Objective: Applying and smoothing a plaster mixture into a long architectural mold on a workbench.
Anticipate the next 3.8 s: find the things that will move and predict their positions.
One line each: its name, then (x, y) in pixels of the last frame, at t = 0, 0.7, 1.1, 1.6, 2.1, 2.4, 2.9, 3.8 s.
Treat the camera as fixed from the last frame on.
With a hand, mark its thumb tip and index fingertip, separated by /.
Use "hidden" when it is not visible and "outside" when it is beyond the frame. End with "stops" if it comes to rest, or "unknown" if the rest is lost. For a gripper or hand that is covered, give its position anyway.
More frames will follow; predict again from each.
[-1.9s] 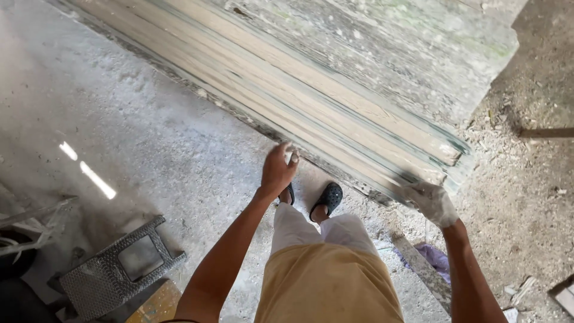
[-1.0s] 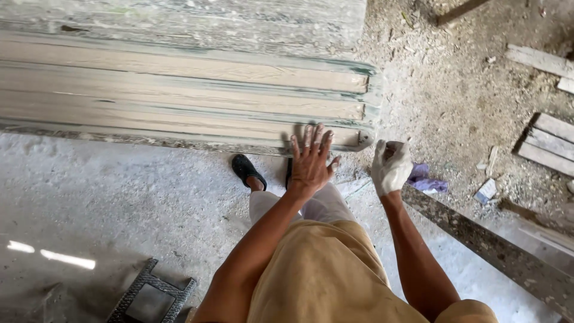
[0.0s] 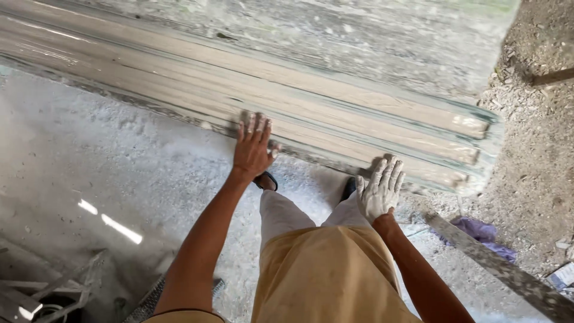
left hand: (279, 146)/(269, 121) (219, 123)/(221, 110) (198, 122)/(198, 101) (133, 103)/(126, 82) (65, 85)/(54, 64) (19, 68)/(2, 50) (2, 37)/(6, 18) outside
right hand: (360, 176)/(387, 159) (240, 140)/(266, 122) (202, 129)/(227, 110) (137, 114)/(159, 96) (91, 95)/(114, 78) (85, 77)/(112, 62) (45, 44)/(76, 39) outside

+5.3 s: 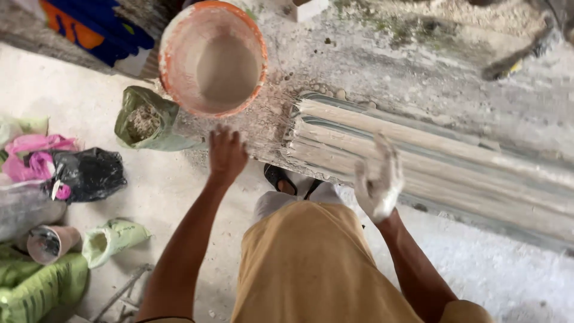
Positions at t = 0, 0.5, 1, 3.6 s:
left hand: (247, 144)/(239, 135) outside outside outside
right hand: (363, 157)/(377, 139) (335, 151)/(340, 140) (341, 140)/(348, 128) (296, 184)/(302, 181)

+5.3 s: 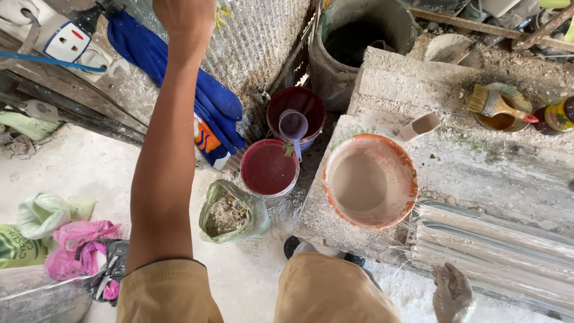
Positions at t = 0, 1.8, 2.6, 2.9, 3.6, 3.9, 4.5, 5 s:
short piece of yellowish twine: hidden outside outside (406, 264) (413, 263) (405, 253) (417, 253) (427, 253)
right hand: (441, 273)/(445, 267) outside outside (411, 260)/(405, 241) (420, 261)/(417, 257) (425, 258)/(426, 257) (448, 264)/(452, 264) (461, 287)/(469, 272)

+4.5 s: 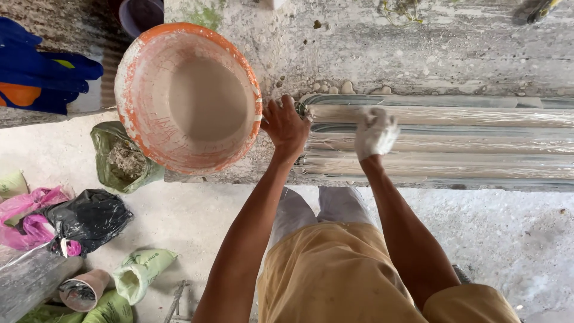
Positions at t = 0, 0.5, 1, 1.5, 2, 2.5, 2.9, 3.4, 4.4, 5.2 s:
short piece of yellowish twine: (303, 111) (310, 110) hidden hidden hidden hidden hidden hidden (283, 73) (283, 73)
short piece of yellowish twine: hidden hidden hidden hidden hidden (319, 182) (287, 127) (271, 117) (293, 106) (290, 103)
left hand: (307, 119)/(287, 103) (313, 112)/(293, 98) (322, 101)/(318, 86) (314, 114)/(303, 96) (306, 149)/(302, 146) (318, 187)/(317, 184) (284, 135)/(284, 131) (269, 121)/(265, 116) (295, 116)/(277, 101) (295, 112)/(276, 101)
right hand: (353, 118)/(360, 117) (352, 139)/(365, 121) (394, 59)/(397, 58) (351, 31)/(349, 25) (323, 141)/(317, 134) (323, 180)/(320, 176) (289, 132)/(290, 118) (278, 122)/(277, 106) (321, 113)/(338, 105) (344, 130)/(353, 112)

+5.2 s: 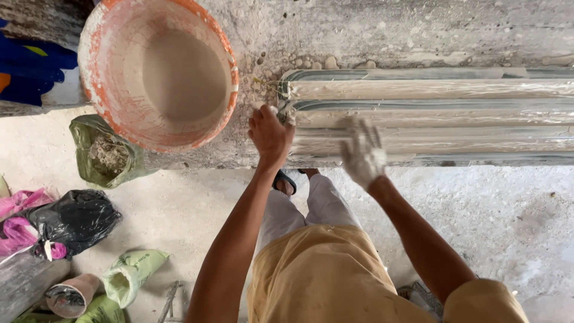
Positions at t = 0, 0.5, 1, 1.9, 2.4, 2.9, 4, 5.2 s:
short piece of yellowish twine: (286, 114) (273, 114) stops
short piece of yellowish twine: hidden hidden (327, 151) (291, 155) (290, 161) (276, 142) (267, 136) (253, 138)
left hand: (291, 124)/(271, 113) (287, 125)/(263, 117) (320, 153)/(313, 142) (288, 158)/(289, 157) (294, 163)/(296, 171) (273, 143)/(272, 146) (271, 142)/(252, 128) (245, 114)/(237, 100)
right hand: (344, 140)/(352, 120) (412, 17)/(421, 4) (336, 139)/(339, 139) (299, 145)/(286, 131) (298, 154)/(293, 147) (285, 149)/(286, 145) (321, 142)/(325, 142) (285, 160)/(295, 136)

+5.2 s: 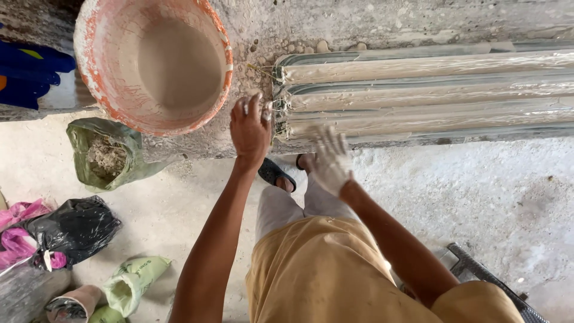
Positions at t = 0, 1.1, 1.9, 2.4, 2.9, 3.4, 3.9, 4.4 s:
dark rectangular scraper sheet: hidden hidden outside outside outside outside (334, 98) (329, 96)
left hand: (267, 112)/(259, 99) (414, 148)/(390, 126) (404, 139)/(378, 128) unknown
right hand: (309, 154)/(317, 130) (500, 77)/(507, 66) outside outside outside outside (368, 60)/(338, 71) (356, 64)/(324, 79)

